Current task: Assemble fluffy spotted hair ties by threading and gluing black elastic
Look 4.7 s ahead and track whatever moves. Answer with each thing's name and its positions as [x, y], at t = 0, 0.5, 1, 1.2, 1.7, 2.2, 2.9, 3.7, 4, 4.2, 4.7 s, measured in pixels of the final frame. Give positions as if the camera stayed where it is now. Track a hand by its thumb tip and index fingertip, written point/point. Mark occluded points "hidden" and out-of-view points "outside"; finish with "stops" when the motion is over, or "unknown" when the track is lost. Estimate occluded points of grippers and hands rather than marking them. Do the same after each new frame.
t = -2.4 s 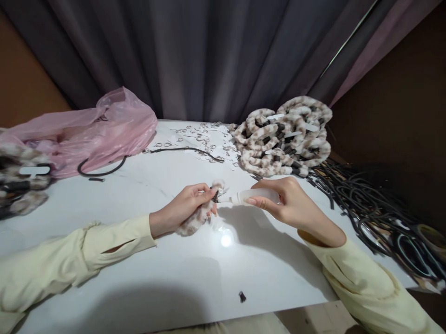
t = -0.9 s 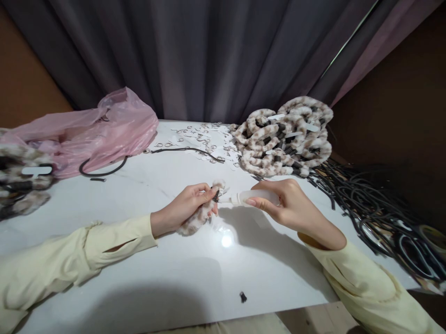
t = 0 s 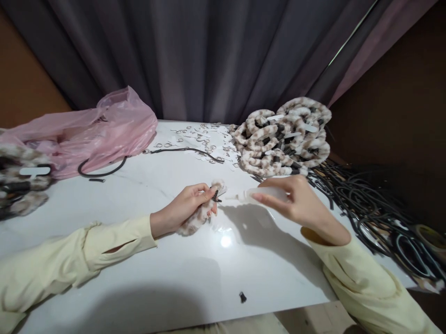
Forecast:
fluffy spotted hair tie with black binding: [201, 212] [200, 212] [201, 212] [200, 211] [200, 207] [195, 197] [196, 205] stops
translucent glue bottle: [265, 195] [370, 149] [306, 170] stops
pink-handled thread snips: hidden [270, 184] [270, 184] [270, 184] [265, 178] [282, 173] [275, 194] outside [287, 156] [250, 195] [231, 204]
fluffy spotted hair tie with black binding: hidden hidden hidden hidden [255, 166] [257, 186] [244, 197] hidden hidden hidden hidden
left hand: [220, 189]/[211, 201] [220, 189]/[211, 201] [220, 189]/[214, 202] [221, 189]/[214, 202] [218, 181]/[215, 195] [210, 171]/[208, 185] [212, 179]/[208, 192] [211, 182]/[208, 192] stops
right hand: [257, 192]/[259, 197] [338, 153]/[340, 152] [300, 177]/[306, 182] [299, 183]/[304, 189] [264, 177]/[262, 183] [277, 176]/[284, 173] [265, 195]/[267, 176] outside [280, 168]/[294, 164] [239, 200]/[254, 204] [227, 208]/[234, 213]

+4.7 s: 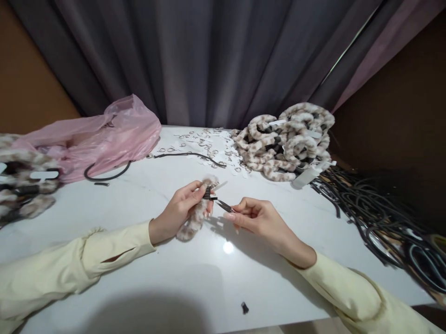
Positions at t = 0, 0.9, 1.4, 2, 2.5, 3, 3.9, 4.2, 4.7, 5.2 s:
pink-handled thread snips: [232, 210] [236, 207] [231, 210] [230, 210] [235, 207] [233, 208] [226, 206] [225, 207] [220, 206] [219, 205]
left hand: [210, 186]/[210, 197] [216, 189]/[216, 198] [217, 188]/[210, 202] [217, 191]/[213, 203] [214, 190]/[212, 199] [217, 191]/[213, 201] [213, 187]/[211, 205] [213, 185]/[210, 205] [212, 188]/[209, 206] [211, 183]/[210, 197]
right hand: [228, 214]/[236, 219] [233, 210]/[243, 218] [230, 214]/[236, 221] [227, 215]/[236, 223] [231, 211]/[239, 218] [228, 211]/[238, 220] [225, 209]/[226, 211] [225, 212]/[225, 209] [223, 212]/[220, 210] [222, 212]/[220, 212]

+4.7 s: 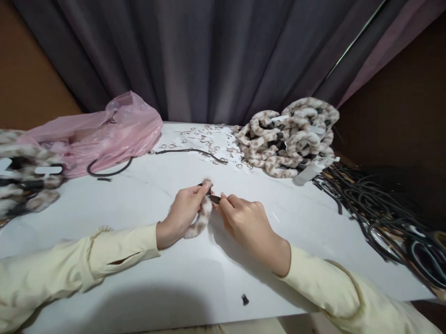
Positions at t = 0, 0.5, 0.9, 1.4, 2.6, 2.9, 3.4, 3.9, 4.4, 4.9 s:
pink-handled thread snips: [221, 201] [220, 201] [216, 198] [224, 201] [231, 199] [230, 199] [230, 200] [226, 199] [232, 198] [230, 198]
left hand: [213, 183]/[210, 202] [212, 178]/[211, 193] [209, 180]/[201, 194] [212, 178]/[209, 192] [213, 177]/[211, 194] [212, 176]/[213, 193] [213, 176]/[218, 192] [214, 179]/[213, 193] [210, 181]/[215, 185] [212, 182]/[215, 185]
right hand: [224, 207]/[222, 206] [223, 207]/[222, 208] [216, 204]/[215, 205] [219, 205]/[221, 208] [224, 200]/[230, 212] [224, 200]/[228, 212] [224, 202]/[234, 216] [225, 203]/[223, 211] [225, 200]/[231, 211] [223, 200]/[230, 212]

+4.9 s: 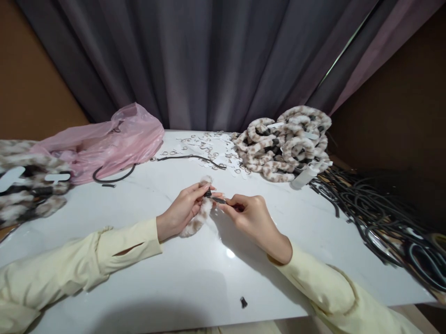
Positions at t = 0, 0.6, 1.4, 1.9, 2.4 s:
fluffy spotted hair tie with black binding: [200, 210] [191, 206] [205, 213] [215, 216] [216, 216]
pink-handled thread snips: [228, 202] [257, 200] [263, 199] stops
left hand: [210, 186]/[214, 190] [213, 172]/[216, 189] [203, 213]/[218, 204] [205, 219]/[217, 215] [206, 221]/[219, 215]
right hand: [222, 204]/[228, 216] [248, 204]/[256, 207] [214, 223]/[214, 213] [222, 215]/[220, 214] [222, 216]/[219, 212]

